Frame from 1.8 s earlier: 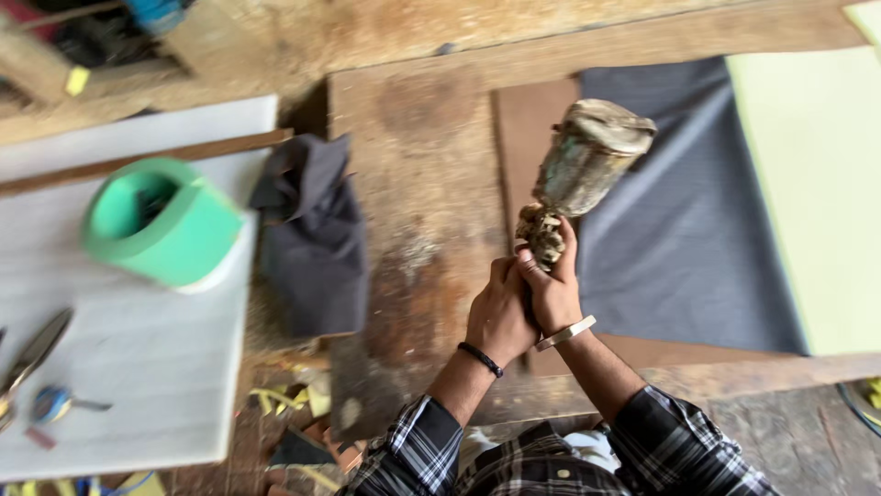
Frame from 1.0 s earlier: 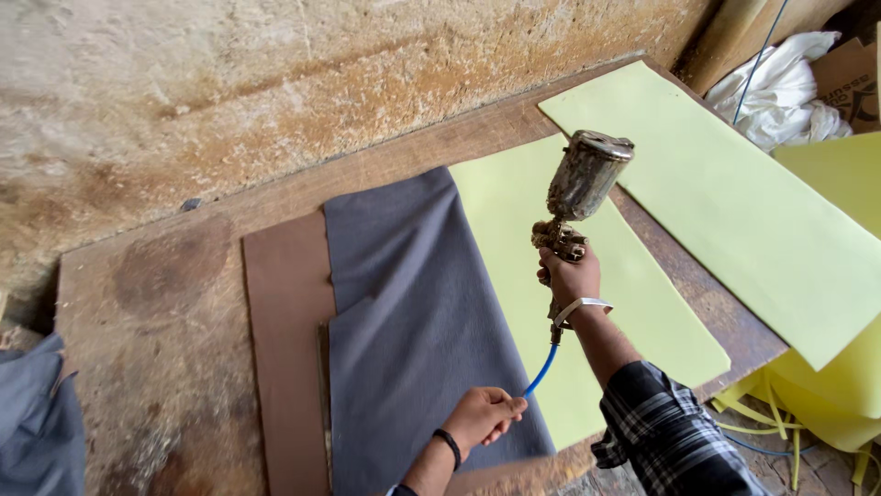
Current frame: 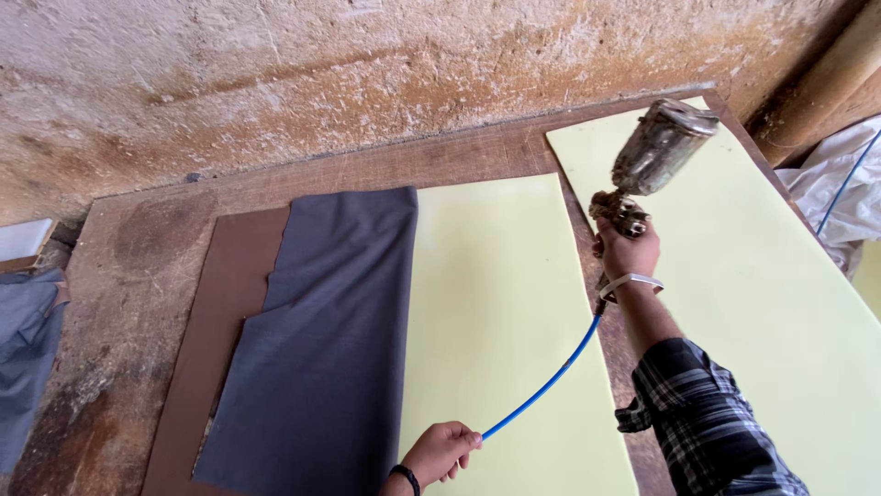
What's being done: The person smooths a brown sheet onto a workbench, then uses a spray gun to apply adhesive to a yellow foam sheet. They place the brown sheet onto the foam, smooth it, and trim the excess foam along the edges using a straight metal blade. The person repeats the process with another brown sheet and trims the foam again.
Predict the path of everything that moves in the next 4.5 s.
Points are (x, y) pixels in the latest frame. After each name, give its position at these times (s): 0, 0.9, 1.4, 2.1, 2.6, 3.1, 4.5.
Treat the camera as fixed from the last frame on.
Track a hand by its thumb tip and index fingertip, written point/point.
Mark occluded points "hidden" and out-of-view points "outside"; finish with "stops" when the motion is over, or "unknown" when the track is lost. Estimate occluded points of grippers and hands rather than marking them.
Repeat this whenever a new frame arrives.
metal spray gun: (637, 189) outside (547, 372) (553, 471) (557, 373) (621, 420) (206, 429)
blue air hose: (544, 389) outside outside outside outside outside outside
left hand: (476, 439)/(474, 452) outside outside outside outside outside outside
right hand: (601, 219)/(615, 211) outside (524, 397)/(534, 372) outside/(548, 494) (537, 400)/(553, 360) (604, 456)/(611, 454) (231, 468)/(255, 411)

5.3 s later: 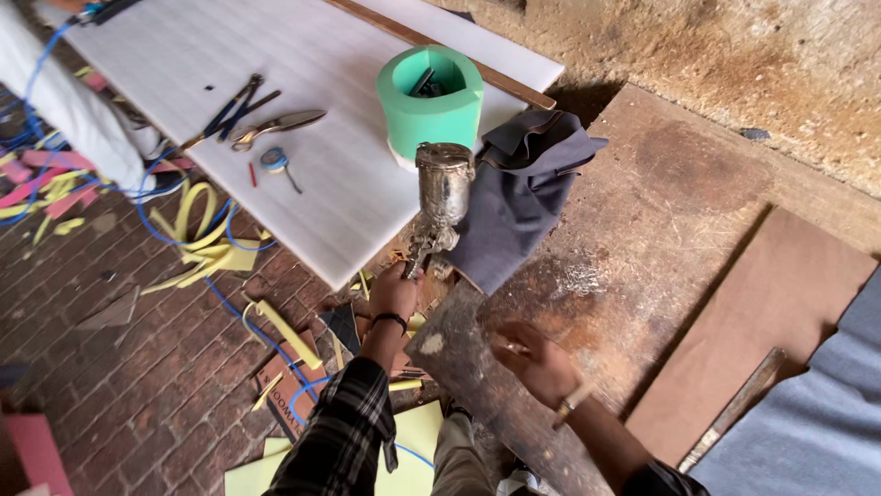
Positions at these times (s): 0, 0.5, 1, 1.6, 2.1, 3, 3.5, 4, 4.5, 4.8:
blue air hose: (296, 379) (288, 327) (380, 328) (380, 328) (380, 328) hidden hidden hidden hidden hidden
brown sheet with grey backing: (785, 372) (785, 372) (785, 372) (807, 443) outside (808, 480) (800, 483) (781, 486) (724, 477) outside
left hand: (412, 275)/(417, 285) (424, 265)/(419, 248) (573, 375)/(581, 362) (694, 495)/(690, 476) outside outside outside outside outside outside
right hand: (495, 352)/(496, 329) (544, 358)/(544, 346) outside outside outside outside outside outside outside outside

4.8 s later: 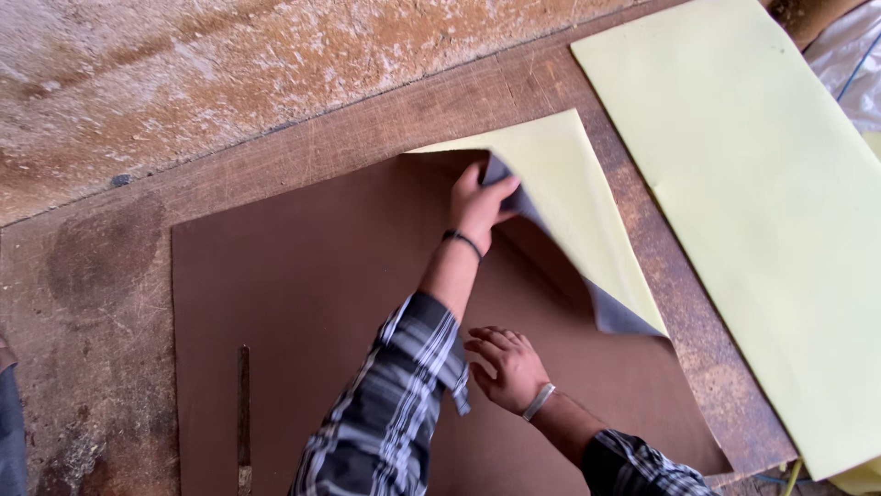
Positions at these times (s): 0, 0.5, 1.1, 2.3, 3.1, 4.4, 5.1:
brown sheet with grey backing: (420, 338) (402, 294) (423, 297) stops
left hand: (513, 180)/(504, 168) (535, 147)/(522, 138) (497, 184)/(486, 162) (522, 170)/(506, 137) (542, 261)/(528, 224) (474, 356)/(456, 323) (445, 186)/(440, 157)
right hand: (480, 367)/(473, 345) (470, 248)/(463, 212) (511, 158)/(536, 119) (525, 150)/(567, 115) (585, 326)/(632, 296) (480, 367)/(484, 322) (451, 189)/(449, 158)

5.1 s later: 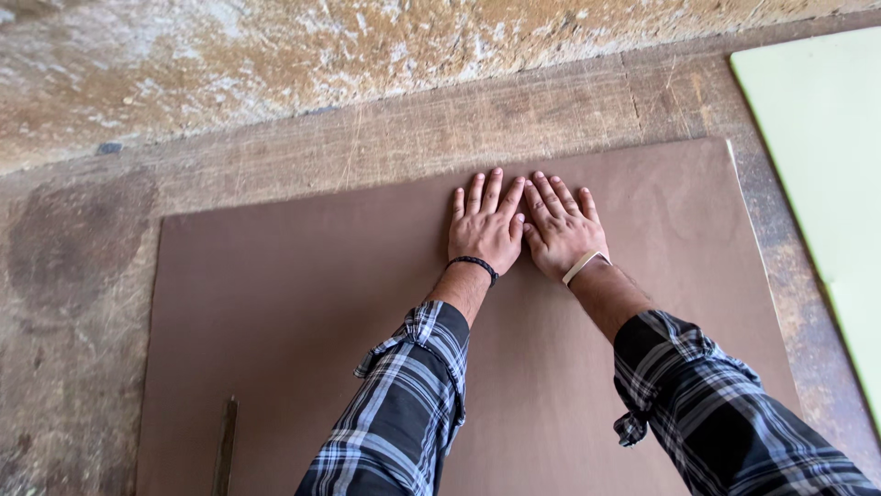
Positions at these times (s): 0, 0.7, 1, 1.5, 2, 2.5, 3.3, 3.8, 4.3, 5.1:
brown sheet with grey backing: (475, 344) (475, 344) (475, 344) (475, 344) (475, 344) (475, 344) (475, 344) (475, 344) (475, 344) (505, 361)
straight metal blade: (227, 448) (227, 448) (227, 448) (227, 448) (227, 448) (227, 448) (138, 408) (162, 413) hidden hidden
crumpled grey fabric: outside outside outside outside outside outside outside outside (7, 420) outside
left hand: (518, 218)/(519, 178) (518, 201)/(516, 163) (535, 285)/(521, 239) outside/(542, 468) outside/(462, 471) outside/(403, 489) (156, 465)/(150, 451) outside (227, 492)/(168, 488) outside
right hand: (526, 225)/(530, 182) (649, 301)/(706, 265) (653, 356)/(702, 316) (610, 492)/(630, 432) outside/(747, 477) outside/(603, 447) outside/(406, 466) outside/(419, 454) outside/(413, 477) outside

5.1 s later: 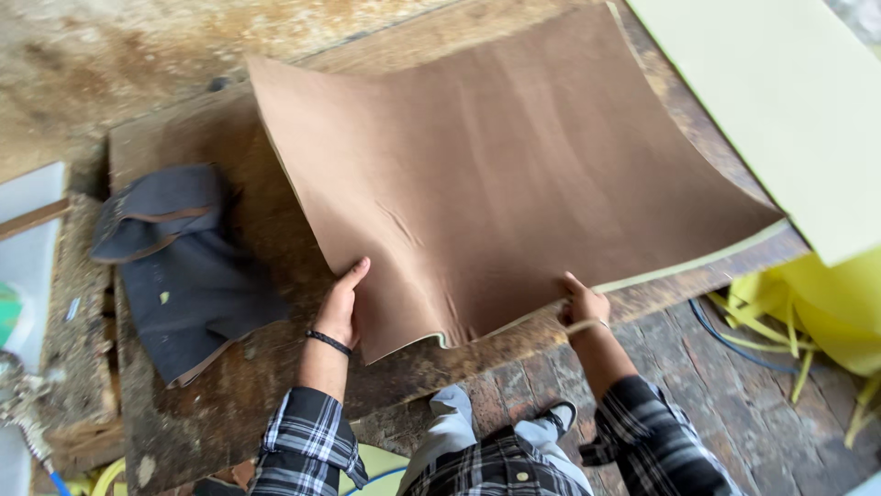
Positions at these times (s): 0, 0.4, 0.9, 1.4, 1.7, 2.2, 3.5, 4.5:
brown sheet with grey backing: (502, 186) (624, 226) outside outside outside outside hidden hidden
pale yellow foam panel: (674, 266) (449, 143) outside outside outside hidden hidden hidden
long pale yellow foam panel: (785, 103) (785, 103) (785, 103) (785, 103) (785, 103) (785, 103) (710, 121) (817, 51)
left hand: (366, 262)/(374, 259) (531, 241)/(535, 239) outside outside outside outside (705, 255)/(679, 241) outside/(870, 100)
right hand: (572, 273)/(574, 284) (716, 323)/(720, 313) outside outside outside outside (806, 264)/(828, 249) outside

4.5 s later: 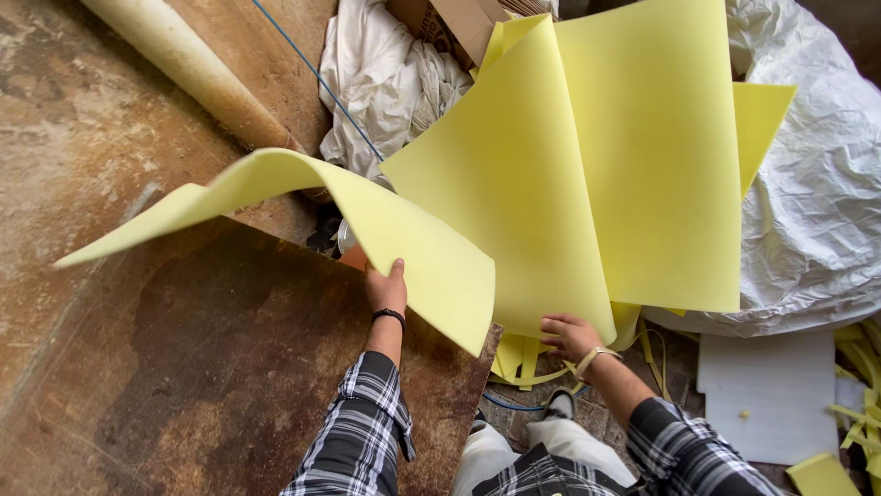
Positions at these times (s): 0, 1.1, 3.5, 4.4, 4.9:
long pale yellow foam panel: (337, 200) (409, 212) hidden hidden hidden
large yellow foam sheet: (585, 172) (571, 163) outside outside outside
left hand: (401, 259)/(382, 252) (496, 367)/(484, 356) outside outside outside
right hand: (545, 321)/(542, 318) (547, 224)/(568, 206) unknown

